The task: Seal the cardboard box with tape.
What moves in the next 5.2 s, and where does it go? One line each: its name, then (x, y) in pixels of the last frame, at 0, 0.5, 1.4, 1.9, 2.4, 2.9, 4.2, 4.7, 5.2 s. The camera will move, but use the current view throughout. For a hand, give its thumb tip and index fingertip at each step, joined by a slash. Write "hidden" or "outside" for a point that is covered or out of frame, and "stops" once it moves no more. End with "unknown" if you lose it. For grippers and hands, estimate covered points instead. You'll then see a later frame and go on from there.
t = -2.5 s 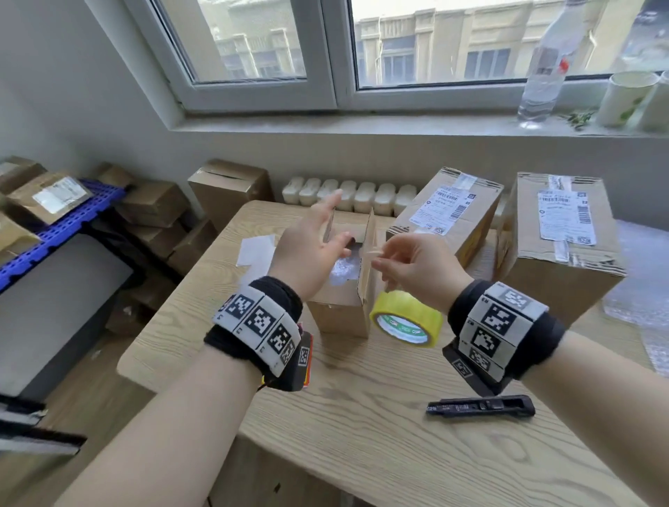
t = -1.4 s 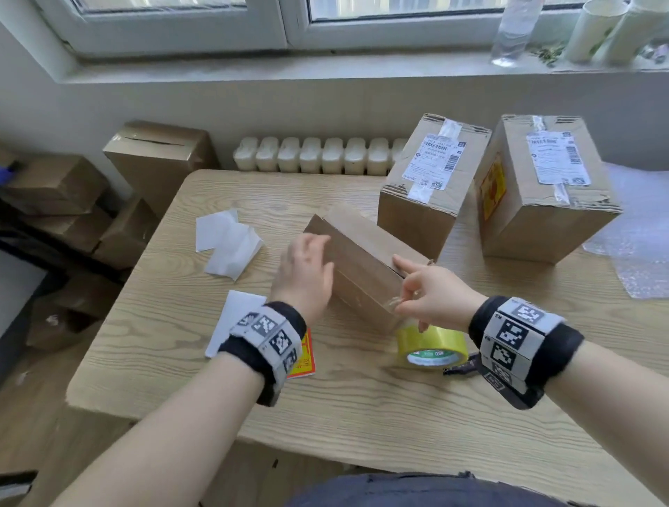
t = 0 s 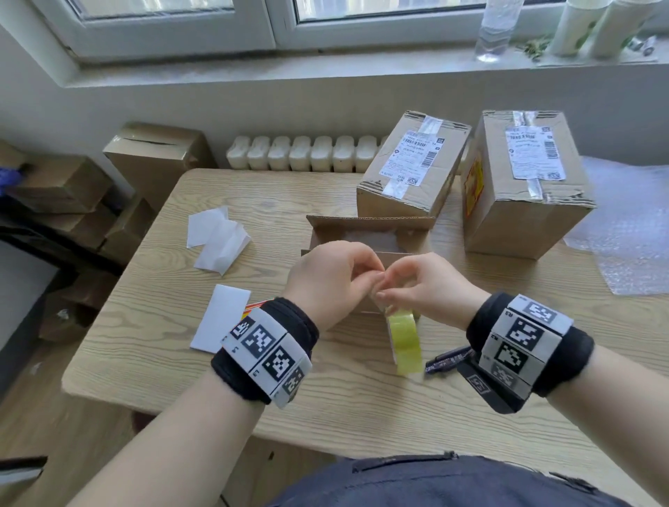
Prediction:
yellowish tape roll: (405, 342) (413, 306) (496, 271) (471, 261) (457, 264) (460, 263) (474, 275) (473, 283) (467, 289)
left hand: (382, 273)/(382, 275) (405, 195)/(413, 201) (298, 246)/(281, 239) (301, 248)/(275, 240) (309, 252)/(300, 250) (303, 252)/(293, 253) (306, 238)/(286, 257) (306, 239)/(292, 261) (305, 255)/(300, 258)
right hand: (372, 296)/(379, 297) (406, 311)/(423, 307) (461, 248)/(501, 261) (440, 249)/(479, 252) (436, 255)/(456, 246) (445, 265)/(460, 268) (439, 253)/(446, 252) (433, 246)/(440, 256) (430, 251)/(437, 260)

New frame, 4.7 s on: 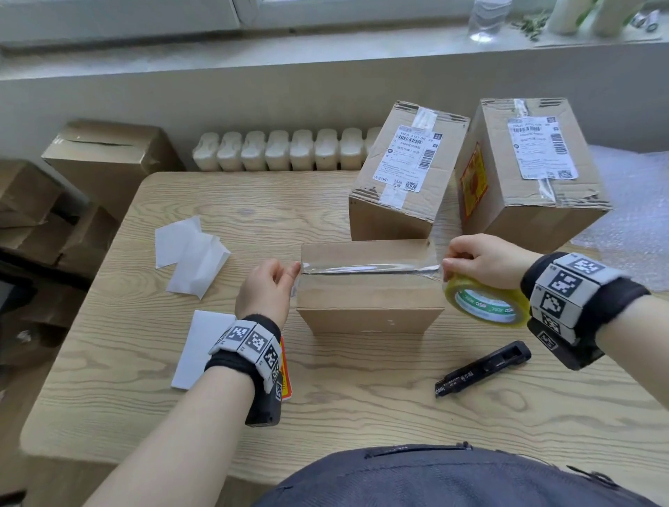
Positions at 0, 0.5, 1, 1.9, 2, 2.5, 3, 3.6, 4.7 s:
small cardboard box: (369, 286) (369, 286) (372, 287) (367, 281) (364, 281) (363, 267) (359, 267) (356, 272) (356, 272)
yellowish tape roll: (485, 300) (477, 305) (471, 298) (440, 290) (445, 290) (432, 343) (421, 341) (403, 353) (403, 358)
black utility knife: (483, 369) (483, 369) (483, 369) (483, 369) (483, 369) (483, 369) (483, 369) (473, 321) (421, 312)
left hand: (295, 259)/(281, 285) (294, 274)/(288, 277) (322, 275)/(294, 259) (446, 290)/(393, 256) (448, 276)/(395, 245) (420, 302)/(380, 254) (407, 299)/(381, 246) (385, 327)/(350, 332) (392, 327)/(388, 328)
right hand: (439, 261)/(447, 272) (436, 266)/(444, 275) (435, 266)/(443, 269) (439, 275)/(449, 274) (443, 278)/(450, 274) (436, 334)/(441, 338) (465, 355)/(465, 338) (485, 342)/(481, 321) (431, 302)/(417, 299)

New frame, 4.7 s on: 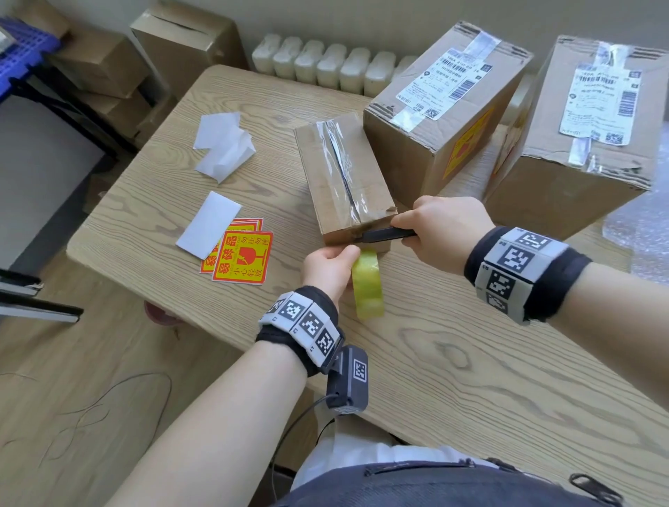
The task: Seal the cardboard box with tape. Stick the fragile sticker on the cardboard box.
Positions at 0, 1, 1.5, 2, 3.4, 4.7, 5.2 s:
small cardboard box: (345, 183) (345, 183) (345, 183) (345, 183) (345, 183) (338, 177) (329, 177)
yellowish tape roll: (367, 283) (373, 301) (394, 298) (390, 297) (394, 286) (469, 259) (469, 259)
black utility knife: (387, 234) (423, 281) hidden hidden hidden hidden hidden
left hand: (360, 245)/(359, 248) (372, 266)/(375, 260) (415, 280)/(400, 257) (399, 265)/(399, 265) (402, 295)/(398, 278) (327, 235)/(336, 185) (278, 241)/(275, 200)
right hand: (400, 228)/(391, 225) (433, 287)/(438, 279) (407, 260)/(409, 265) (404, 261)/(406, 266) (399, 279)/(412, 245) (340, 249)/(355, 180) (299, 241)/(322, 165)

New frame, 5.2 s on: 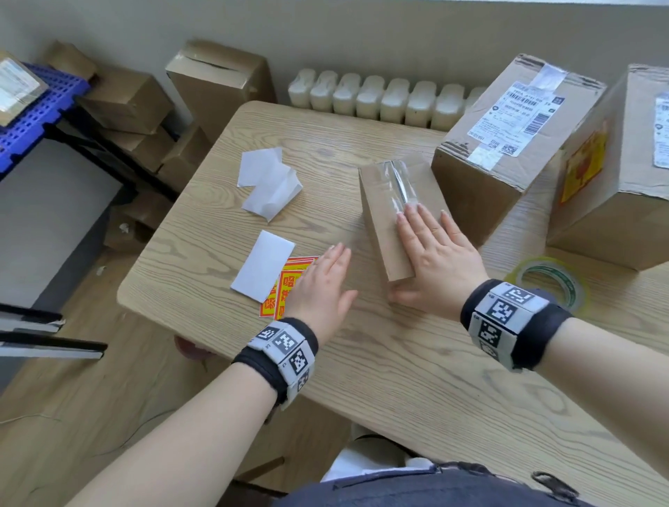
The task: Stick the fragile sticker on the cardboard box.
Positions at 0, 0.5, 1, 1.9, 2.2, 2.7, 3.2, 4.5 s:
small cardboard box: (405, 217) (425, 221) stops
red and yellow fragile sticker: (292, 292) (312, 300) (321, 310) (306, 254) (310, 244) (301, 272) (309, 270) (327, 188)
red and yellow fragile sticker: hidden hidden (318, 324) (291, 299) stops
left hand: (353, 285)/(346, 243) (300, 323)/(295, 290) (297, 322)/(302, 293) (269, 244)/(273, 247) (276, 237)/(276, 242) (281, 240)/(287, 248) (288, 232)/(294, 247) (291, 201)/(277, 183)
right hand: (381, 287)/(401, 207) (326, 292)/(334, 279) (320, 291)/(329, 292) (272, 248)/(276, 241) (277, 246)/(282, 239) (282, 248)/(292, 245) (293, 243)/(293, 249) (335, 170)/(328, 174)

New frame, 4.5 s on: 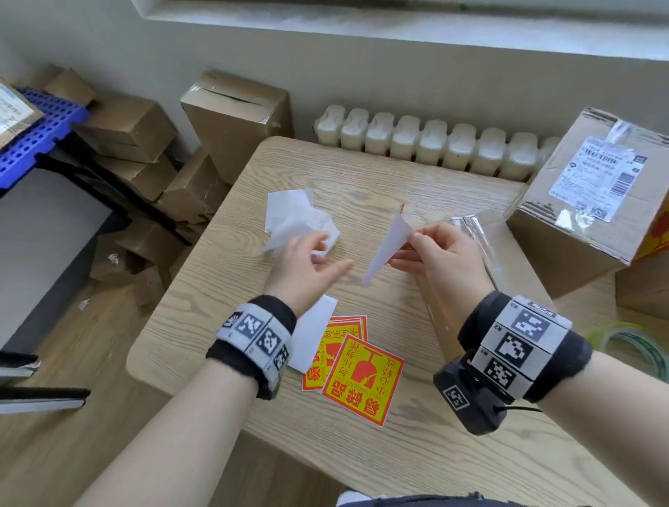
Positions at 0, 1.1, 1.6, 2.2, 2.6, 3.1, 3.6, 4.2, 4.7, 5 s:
small cardboard box: (486, 267) (457, 302) (460, 298) (460, 299) (459, 299) (460, 300) (463, 299) (463, 302) (458, 308) (457, 311)
red and yellow fragile sticker: (388, 247) (443, 316) (456, 316) (452, 315) (452, 315) (450, 312) (458, 310) (473, 327) (454, 322) (454, 325)
left hand: (348, 264)/(326, 238) (405, 317)/(410, 319) (420, 319)/(426, 321) (419, 319)/(429, 321) (426, 318)/(428, 321) (433, 310)/(414, 316) (480, 315)/(449, 274) (503, 399)/(473, 331) (440, 336)/(402, 301) (474, 423)/(418, 346)
right hand: (412, 235)/(405, 241) (478, 316)/(514, 275) (490, 308)/(521, 271) (494, 306)/(521, 271) (491, 307)/(519, 271) (490, 307)/(519, 270) (489, 309)/(517, 276) (497, 312)/(515, 280) (485, 317)/(506, 278) (486, 317)/(504, 276)

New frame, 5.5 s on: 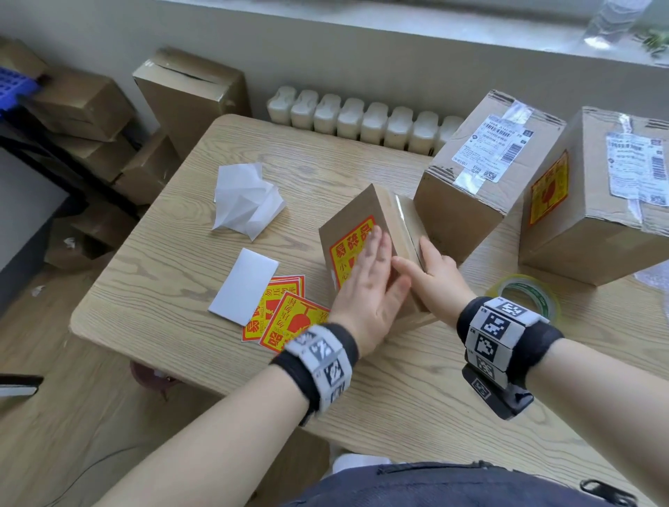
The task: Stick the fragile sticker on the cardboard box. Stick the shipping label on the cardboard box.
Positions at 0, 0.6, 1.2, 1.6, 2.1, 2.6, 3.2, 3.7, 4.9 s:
small cardboard box: (378, 251) (368, 244) (371, 234) stops
red and yellow fragile sticker: (350, 251) (335, 254) (313, 238) stops
white shipping label: (244, 286) (244, 286) (247, 272) (243, 272) (215, 261) (255, 271) (269, 273) (278, 271) (266, 298)
left hand: (408, 274)/(385, 232) (312, 323)/(291, 293) (260, 298)/(232, 264) (250, 300)/(237, 287) (203, 275)/(207, 261) (267, 279)/(281, 256) (265, 281)/(275, 263) (247, 289)/(248, 277) (297, 297)/(278, 284)
right hand: (389, 254)/(420, 236) (342, 254)/(391, 219) (280, 277)/(298, 241) (266, 281)/(282, 263) (267, 284)/(275, 269) (258, 284)/(267, 242) (297, 243)/(303, 218) (323, 248)/(314, 249) (278, 270)/(287, 286)

